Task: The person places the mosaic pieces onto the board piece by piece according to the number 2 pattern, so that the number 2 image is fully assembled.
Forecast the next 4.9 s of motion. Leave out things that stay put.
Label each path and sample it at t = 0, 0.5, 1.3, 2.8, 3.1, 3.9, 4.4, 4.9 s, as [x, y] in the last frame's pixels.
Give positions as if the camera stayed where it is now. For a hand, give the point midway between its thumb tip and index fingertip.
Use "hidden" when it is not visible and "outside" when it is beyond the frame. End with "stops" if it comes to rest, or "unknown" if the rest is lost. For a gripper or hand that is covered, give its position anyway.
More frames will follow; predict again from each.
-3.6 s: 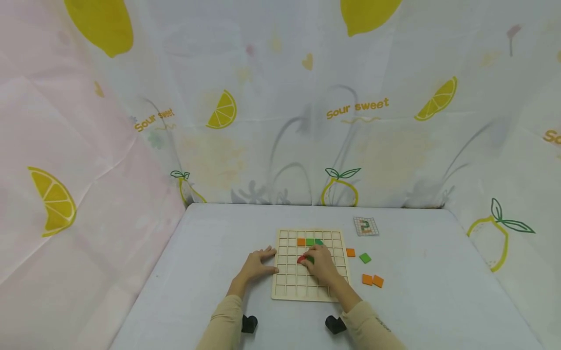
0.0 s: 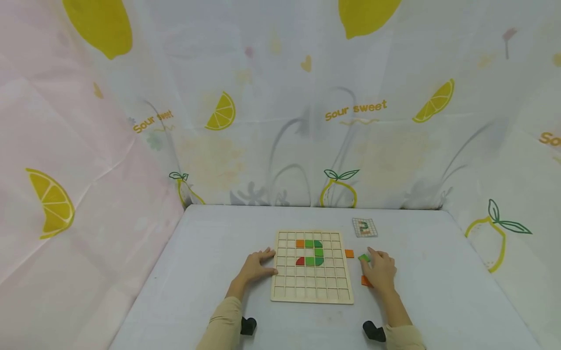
green square tile: [364, 258] [364, 258] [333, 259] [297, 269] stops
right hand: [360, 256] [363, 262] [328, 263] [289, 269] [290, 270] [291, 273] [289, 272] [290, 267]

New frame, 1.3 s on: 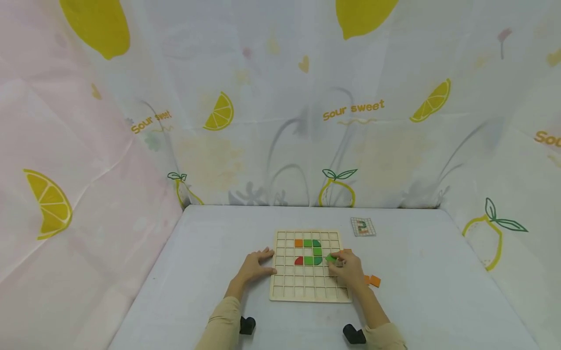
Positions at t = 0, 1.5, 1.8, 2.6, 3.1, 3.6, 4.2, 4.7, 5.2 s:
green square tile: [331, 259] [296, 269] stops
right hand: [327, 262] [288, 268] [289, 270] [290, 273] [288, 272] [288, 267] [290, 267] [293, 268] [294, 271]

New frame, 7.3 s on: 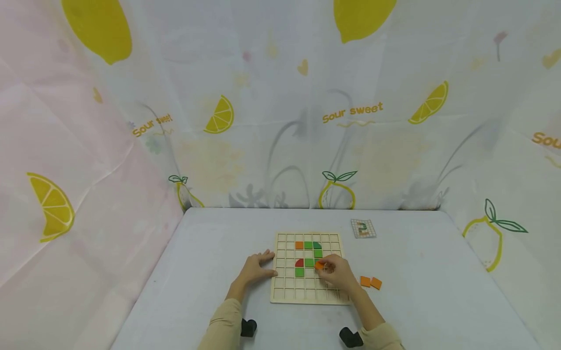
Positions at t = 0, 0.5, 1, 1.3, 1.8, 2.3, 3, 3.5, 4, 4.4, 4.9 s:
orange square tile: [320, 265] [299, 276] [297, 278] [297, 282] [298, 283] hidden hidden [300, 283] stops
right hand: [315, 269] [295, 280] [289, 280] [288, 280] [290, 286] [289, 287] [288, 285] [310, 279] [352, 282] [363, 286] [363, 285]

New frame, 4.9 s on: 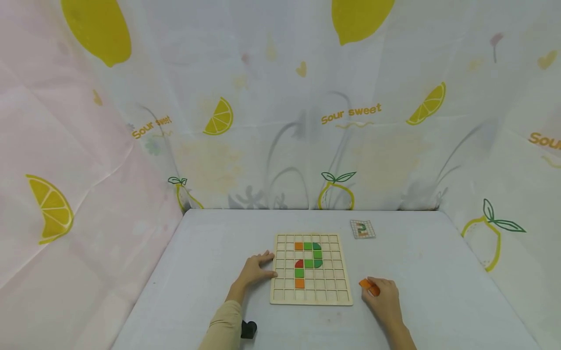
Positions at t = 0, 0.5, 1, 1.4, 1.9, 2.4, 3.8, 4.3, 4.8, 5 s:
orange square tile: [366, 284] [366, 282] [362, 280] [334, 275] [308, 281] stops
right hand: [362, 286] [363, 286] [360, 283] [329, 278] [304, 284] [298, 285] [300, 287] [300, 284] [332, 279] [359, 282]

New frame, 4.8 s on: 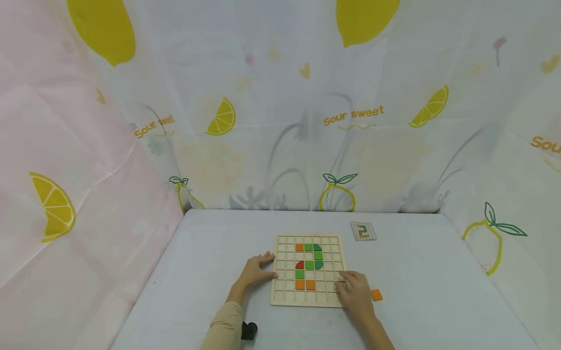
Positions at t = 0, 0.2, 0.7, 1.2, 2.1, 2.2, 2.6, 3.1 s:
orange square tile: [376, 295] [376, 295] [380, 294] [358, 286] [320, 285] stops
right hand: [333, 280] [360, 284] [377, 297] [352, 289] [314, 286] stops

